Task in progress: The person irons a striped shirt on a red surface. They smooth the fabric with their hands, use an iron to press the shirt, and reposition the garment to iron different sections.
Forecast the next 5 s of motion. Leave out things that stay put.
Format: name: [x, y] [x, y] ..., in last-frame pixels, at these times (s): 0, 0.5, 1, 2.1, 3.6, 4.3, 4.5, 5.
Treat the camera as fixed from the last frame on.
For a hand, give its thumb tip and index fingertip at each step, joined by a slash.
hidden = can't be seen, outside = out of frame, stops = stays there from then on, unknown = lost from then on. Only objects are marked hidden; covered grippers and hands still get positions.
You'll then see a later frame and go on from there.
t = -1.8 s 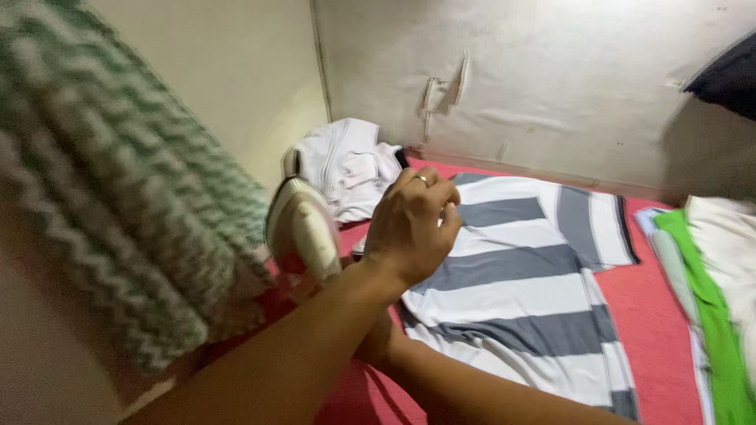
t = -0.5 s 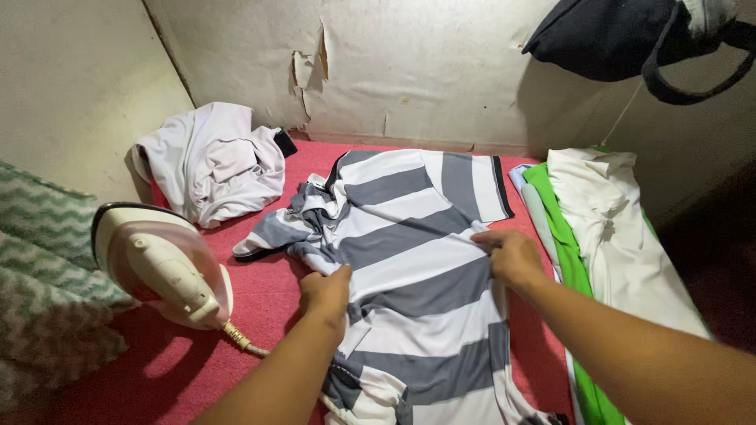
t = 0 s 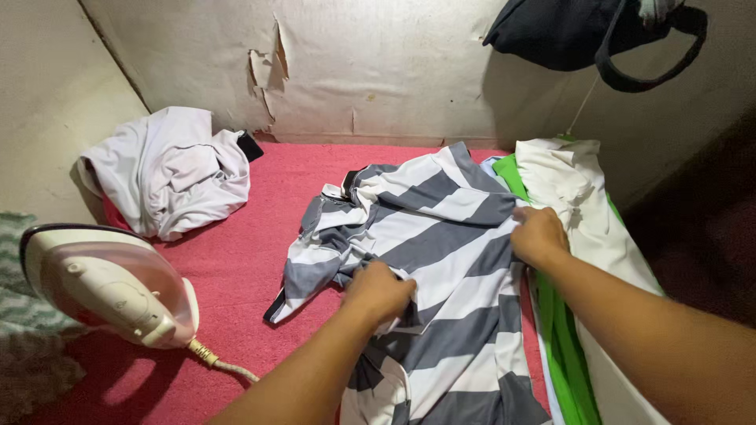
gray and white striped shirt: [439, 269] [428, 266] [424, 239] [410, 192] [403, 207] [392, 167] [383, 162] [384, 187]
left hand: [406, 277]/[390, 281] [331, 237]/[292, 219] [296, 208]/[298, 223] [302, 207]/[326, 210] [317, 190]/[316, 182] [305, 169]/[292, 150] [300, 210]/[268, 201] [307, 268]/[304, 258]
right hand: [520, 230]/[516, 212] [465, 262]/[517, 254] [489, 181]/[488, 181] [373, 200]/[370, 204] [431, 203]/[471, 175] [441, 166]/[450, 140] [386, 208]/[394, 196] [389, 259]/[385, 246]

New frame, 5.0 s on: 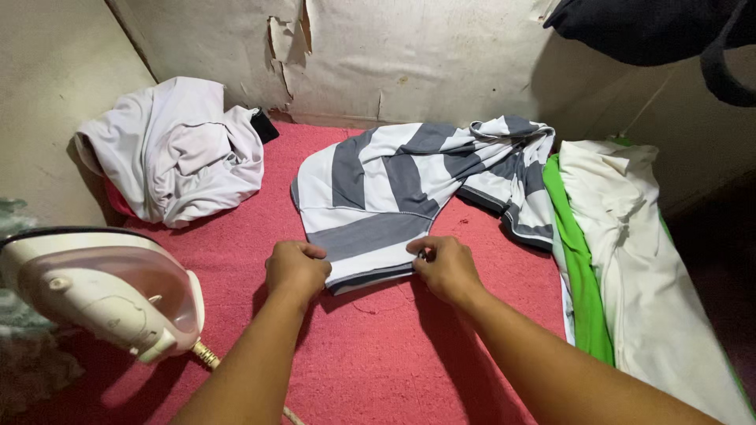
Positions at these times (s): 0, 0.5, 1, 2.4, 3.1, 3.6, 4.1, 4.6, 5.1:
white and pink steam iron: [106, 293] [106, 293] [106, 293] [106, 293] [106, 293] [106, 293] [106, 293] [188, 278] [399, 334]
gray and white striped shirt: [416, 183] [408, 196] stops
left hand: [326, 268]/[322, 255] [348, 250]/[350, 211] [335, 240]/[305, 208] [361, 271]/[339, 233] [377, 256]/[353, 222] [325, 254]/[290, 228] [322, 196]/[285, 145] [349, 136]/[328, 61] [297, 289]/[293, 281]
right hand: [416, 263]/[411, 248] [386, 251]/[388, 215] [425, 247]/[445, 215] [391, 290]/[405, 251] [411, 290]/[424, 251] [410, 289]/[425, 245] [194, 373]/[187, 339] [232, 282]/[230, 304] [382, 279]/[393, 313]

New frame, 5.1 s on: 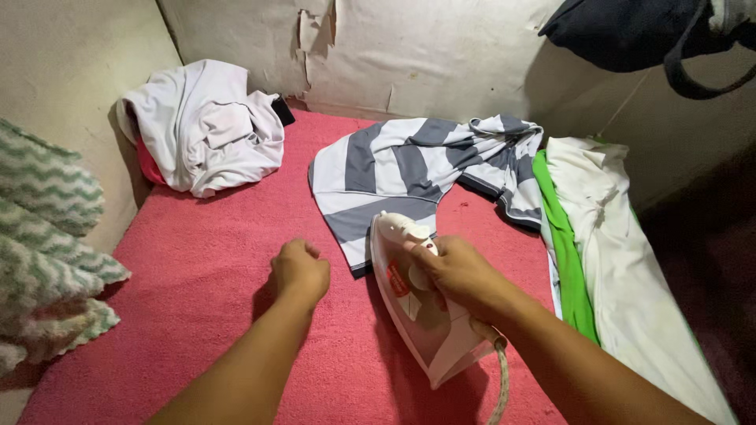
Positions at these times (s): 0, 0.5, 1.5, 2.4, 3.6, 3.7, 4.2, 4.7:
white and pink steam iron: [422, 295] [406, 282] [371, 257] [363, 250] [394, 268] [392, 252] [405, 258] [431, 273]
left hand: [323, 260]/[318, 252] [324, 203]/[335, 191] [302, 197]/[323, 172] [316, 191]/[319, 170] [335, 223]/[324, 189] [335, 223]/[324, 188] [333, 222]/[323, 187] [416, 195]/[438, 188]
right hand: [409, 245]/[417, 277] [390, 242]/[404, 270] [351, 220]/[373, 248] [344, 207]/[364, 228] [377, 218]/[400, 243] [376, 207]/[397, 234] [394, 212]/[412, 237] [427, 225]/[438, 248]

